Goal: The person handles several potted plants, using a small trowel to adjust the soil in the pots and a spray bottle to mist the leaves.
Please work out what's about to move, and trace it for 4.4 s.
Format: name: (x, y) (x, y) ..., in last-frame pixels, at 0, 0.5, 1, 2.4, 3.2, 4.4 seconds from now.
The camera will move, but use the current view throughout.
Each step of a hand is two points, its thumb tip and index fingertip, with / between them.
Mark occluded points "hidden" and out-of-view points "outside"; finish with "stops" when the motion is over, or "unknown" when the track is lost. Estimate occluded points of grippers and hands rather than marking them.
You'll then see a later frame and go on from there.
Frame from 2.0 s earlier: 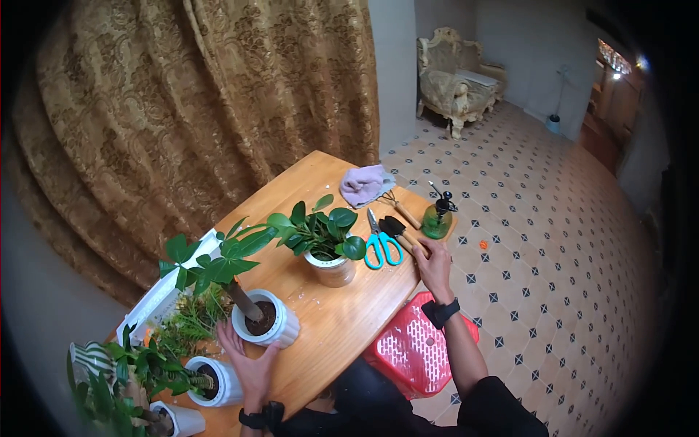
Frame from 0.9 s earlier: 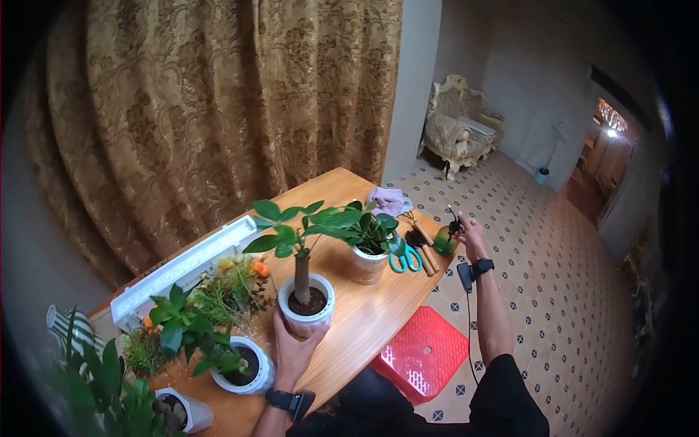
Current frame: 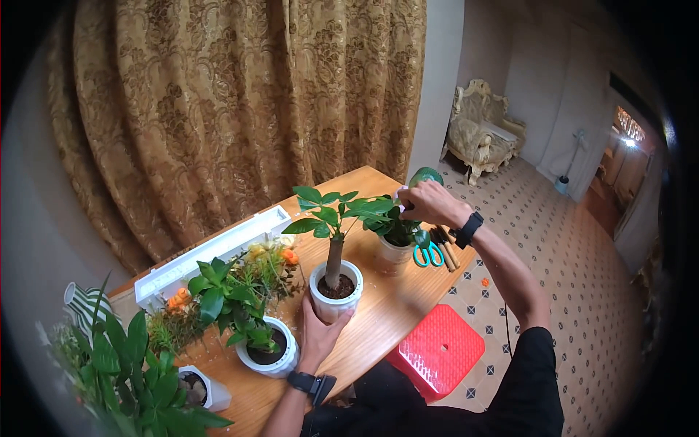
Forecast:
green glass spray bottle: (425, 184) (425, 175) (429, 173) (450, 204) (391, 233) (383, 233)
right hand: (404, 215)/(413, 205) (404, 212)/(413, 203) (409, 210)/(412, 200) (452, 161)/(459, 176) (349, 278)/(356, 268) (348, 287)/(356, 279)

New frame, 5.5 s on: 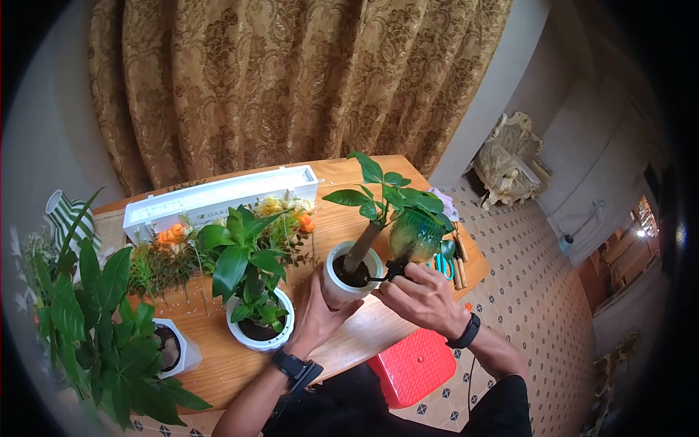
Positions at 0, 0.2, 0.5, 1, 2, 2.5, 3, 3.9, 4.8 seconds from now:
green glass spray bottle: (414, 239) (414, 239) (415, 242) (407, 257) (405, 266) (408, 261) (411, 260) (427, 242) (412, 309)
right hand: (391, 297)/(388, 290) (380, 292)/(395, 294) (400, 276)/(412, 269) (424, 229)/(424, 235) (441, 217)/(436, 224) (434, 224)/(431, 225) (424, 229)/(423, 227) (391, 273)/(403, 265) (467, 283)/(456, 287)

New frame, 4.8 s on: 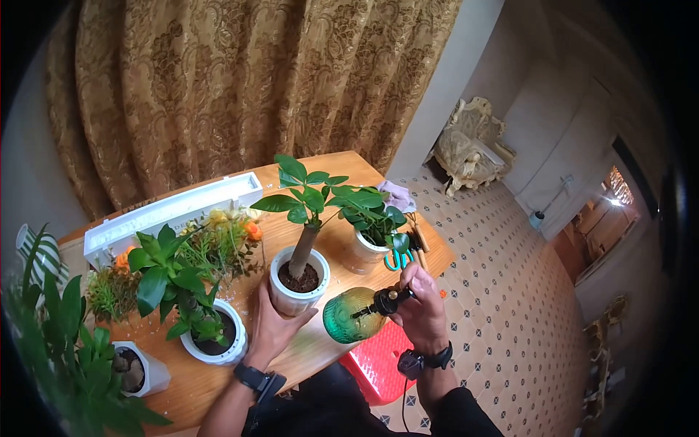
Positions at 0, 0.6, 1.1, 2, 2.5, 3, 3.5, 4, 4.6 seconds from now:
green glass spray bottle: (357, 312) (357, 309) (353, 331) (346, 337) (351, 330) stops
left hand: (316, 312)/(270, 269) (310, 316)/(268, 276) (371, 354)/(347, 296) (362, 363)/(349, 317) (370, 345)/(346, 284) (366, 345)/(344, 282) (366, 341)/(348, 281) stops
right hand: (414, 280)/(404, 284) (406, 273)/(399, 281) (398, 280)/(387, 288) (380, 284)/(370, 289) (372, 287)/(362, 289) stops

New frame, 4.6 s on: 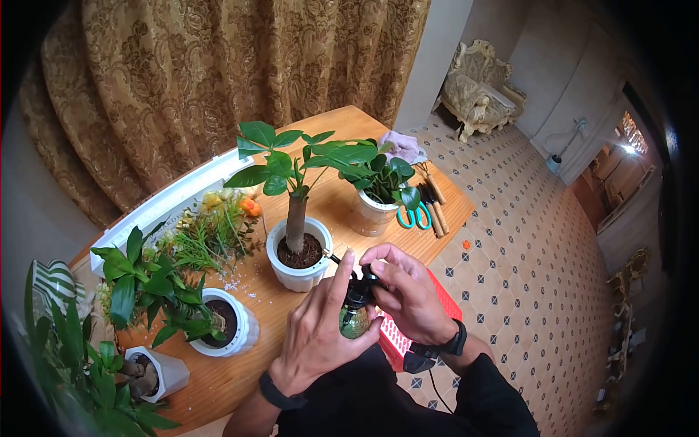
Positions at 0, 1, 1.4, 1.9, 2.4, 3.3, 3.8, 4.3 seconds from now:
green glass spray bottle: (356, 314) (357, 306) (357, 311) (353, 302) (354, 304) (347, 299) stops
left hand: (375, 320)/(345, 253) (382, 325)/(321, 243) (381, 325)/(335, 244) (377, 322)/(334, 238) (376, 323)/(342, 244) (373, 318)/(330, 242) (372, 321)/(328, 246) (374, 321)/(327, 251)
right hand: (375, 260)/(362, 258) (367, 262)/(360, 235) (368, 268)/(361, 245) (362, 266)/(358, 232) (357, 258)/(361, 244) (349, 237)/(344, 225) (342, 250)/(344, 246) (339, 240)/(344, 236)

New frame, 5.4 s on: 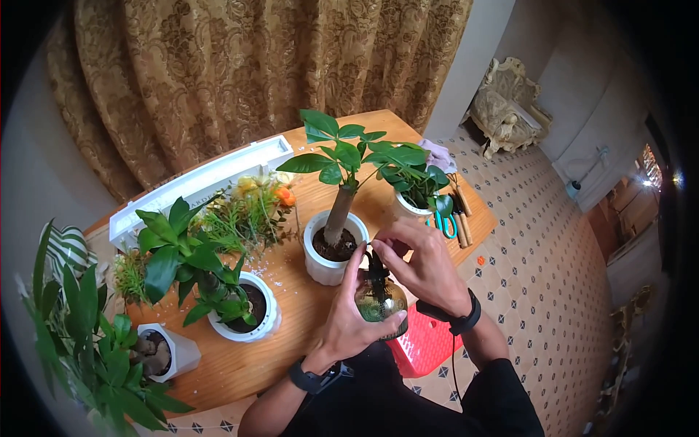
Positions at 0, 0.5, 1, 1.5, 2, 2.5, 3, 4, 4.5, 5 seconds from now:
green glass spray bottle: (380, 302) (377, 301) (380, 305) (384, 308) (387, 312) (374, 319) (359, 304) (346, 332) (344, 326) (353, 326)
left hand: (404, 314)/(362, 243) (401, 317)/(363, 244) (399, 307)/(362, 234) (404, 311)/(365, 244) (404, 311)/(370, 252) (388, 318)/(366, 251) (373, 299)/(348, 275) (340, 284)/(330, 298) (337, 270)/(325, 288) (336, 276)/(327, 295)
right hand: (379, 246)/(383, 244) (381, 243)/(386, 242) (382, 238)/(387, 237) (388, 235)/(393, 239) (389, 230)/(397, 234) (377, 255)/(366, 258) (363, 267)/(365, 253) (354, 250)/(358, 242) (358, 275)/(355, 264) (364, 258)/(362, 246)

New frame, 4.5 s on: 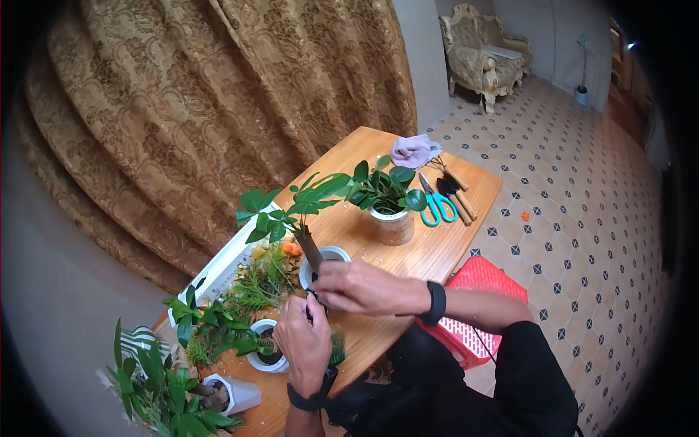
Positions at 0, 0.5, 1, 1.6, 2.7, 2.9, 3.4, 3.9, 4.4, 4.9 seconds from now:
green glass spray bottle: (330, 341) (339, 339) (336, 334) (334, 332) (334, 320) (334, 322) (341, 316) (334, 322) (318, 310) (333, 337)
left hand: (313, 299)/(309, 315) (315, 304)/(314, 320) (294, 303)/(305, 322) (273, 301)/(281, 308) (250, 340)/(291, 344) (250, 337)/(287, 343) (259, 333)/(292, 343) (316, 312)/(323, 314) (316, 285)/(315, 296) (324, 295)/(322, 305)
right hand: (324, 299)/(322, 291) (328, 284)/(322, 275) (319, 299)/(310, 292) (352, 283)/(342, 274) (361, 337)/(341, 290) (363, 340)/(340, 295) (361, 338)/(349, 289) (353, 336)/(344, 312) (335, 280)/(328, 265) (333, 267)/(329, 260)

